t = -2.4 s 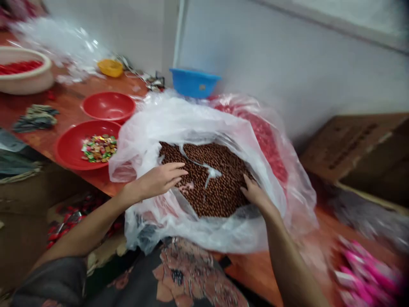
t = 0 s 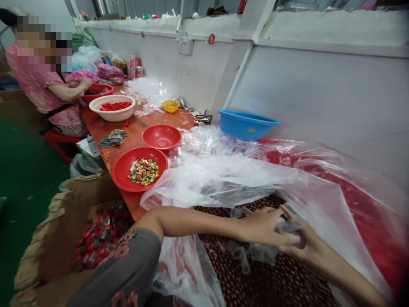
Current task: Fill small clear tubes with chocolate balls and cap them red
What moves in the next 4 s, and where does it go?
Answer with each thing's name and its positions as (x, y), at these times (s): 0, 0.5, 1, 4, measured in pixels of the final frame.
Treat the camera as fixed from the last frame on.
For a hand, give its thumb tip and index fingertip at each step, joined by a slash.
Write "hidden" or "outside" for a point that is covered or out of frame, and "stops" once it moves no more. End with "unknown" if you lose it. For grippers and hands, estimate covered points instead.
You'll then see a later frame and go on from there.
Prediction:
bunch of clear plastic tubes: (288, 227) (275, 247) stops
bunch of clear plastic tubes: hidden (212, 145) (203, 151) (232, 244)
left hand: (301, 244)/(293, 221) (198, 154)/(201, 149) (193, 163)/(193, 145) (215, 250)/(219, 229)
right hand: (278, 241)/(278, 208) (233, 155)/(234, 150) (210, 163)/(210, 145) unknown

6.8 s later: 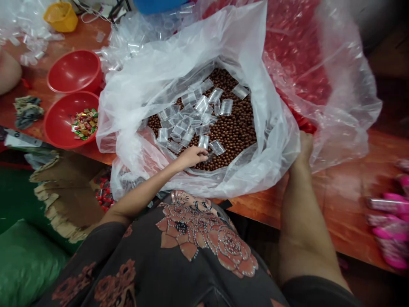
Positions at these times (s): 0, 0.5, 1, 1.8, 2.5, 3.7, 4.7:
small clear tube: (204, 157) (206, 157) (201, 158) (213, 162) (204, 162) (196, 171) (190, 182)
red plastic cap: hidden hidden (308, 137) (315, 143) (215, 158) (203, 164) (191, 174)
left hand: (207, 158)/(209, 156) (204, 159)/(206, 154) (199, 162)/(201, 154) (215, 166)/(215, 160) (209, 168)/(214, 157) (195, 152)/(206, 153) (192, 162)/(202, 160)

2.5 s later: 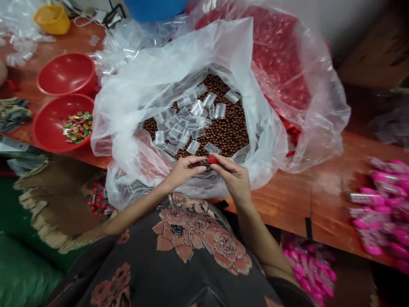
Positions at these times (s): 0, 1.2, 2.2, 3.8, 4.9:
small clear tube: (201, 164) (193, 172) (187, 184) (120, 153) (113, 155)
red plastic cap: (212, 159) (202, 165) (193, 174) (128, 145) (112, 148)
left hand: (206, 169)/(210, 159) (193, 154)/(203, 154) (190, 164)/(199, 162) (128, 140)/(128, 137) (179, 150)/(183, 146)
right hand: (211, 166)/(211, 155) (198, 176)/(204, 157) (185, 188)/(186, 167) (169, 191)/(163, 183) (286, 139)/(284, 139)

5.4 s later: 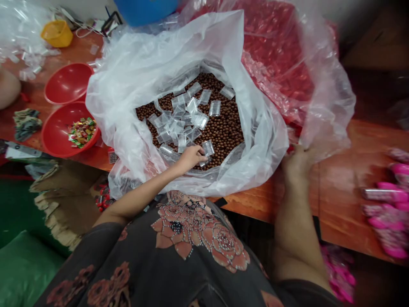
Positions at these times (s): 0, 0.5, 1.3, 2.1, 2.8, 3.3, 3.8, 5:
small clear tube: (203, 159) (214, 155) (205, 159) (197, 159) (197, 161) (195, 164) (198, 168) (195, 173)
red plastic cap: (291, 148) (270, 149) (222, 149) (205, 156) (204, 157) (201, 163) (203, 161) (197, 162)
left hand: (209, 160)/(205, 156) (216, 158)/(210, 149) (201, 164)/(204, 152) (199, 164)/(202, 150) (200, 166)/(202, 147) (198, 167)/(203, 155) (200, 166)/(203, 157) (187, 147)/(206, 166)

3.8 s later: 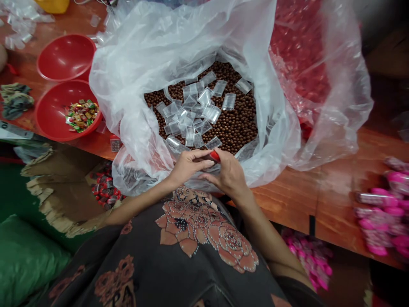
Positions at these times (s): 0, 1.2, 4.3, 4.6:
small clear tube: (208, 162) (204, 167) (108, 147) (108, 147)
red plastic cap: (215, 156) (208, 156) (107, 140) (107, 140)
left hand: (213, 160)/(215, 151) (199, 140)/(217, 161) (229, 140)/(227, 135) (226, 143)/(228, 137)
right hand: (204, 173)/(215, 147) (199, 175)/(209, 145) (287, 130)/(288, 125) (289, 131)/(289, 130)

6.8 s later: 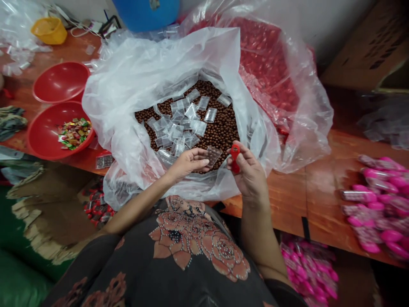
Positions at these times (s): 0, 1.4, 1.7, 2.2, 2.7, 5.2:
small clear tube: (213, 156) (209, 163) (200, 171) (196, 173) (198, 177) hidden
red plastic cap: (235, 155) (214, 156) (204, 162) (204, 165) (201, 165) hidden
left hand: (211, 162)/(211, 156) (206, 167)/(209, 157) (200, 152)/(212, 160) (195, 154)/(208, 154) (193, 150)/(208, 170) (189, 160)/(191, 157)
right hand: (236, 154)/(235, 143) (205, 173)/(213, 147) (194, 178)/(200, 155) (204, 173)/(209, 163) (191, 182)/(200, 155) (270, 138)/(268, 140)

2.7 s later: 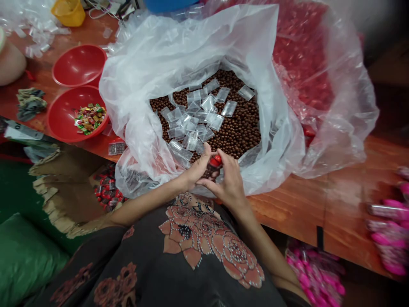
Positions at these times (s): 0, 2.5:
left hand: (210, 143)/(223, 166) (201, 154)/(203, 151)
right hand: (203, 176)/(217, 149) (292, 138)/(289, 140)

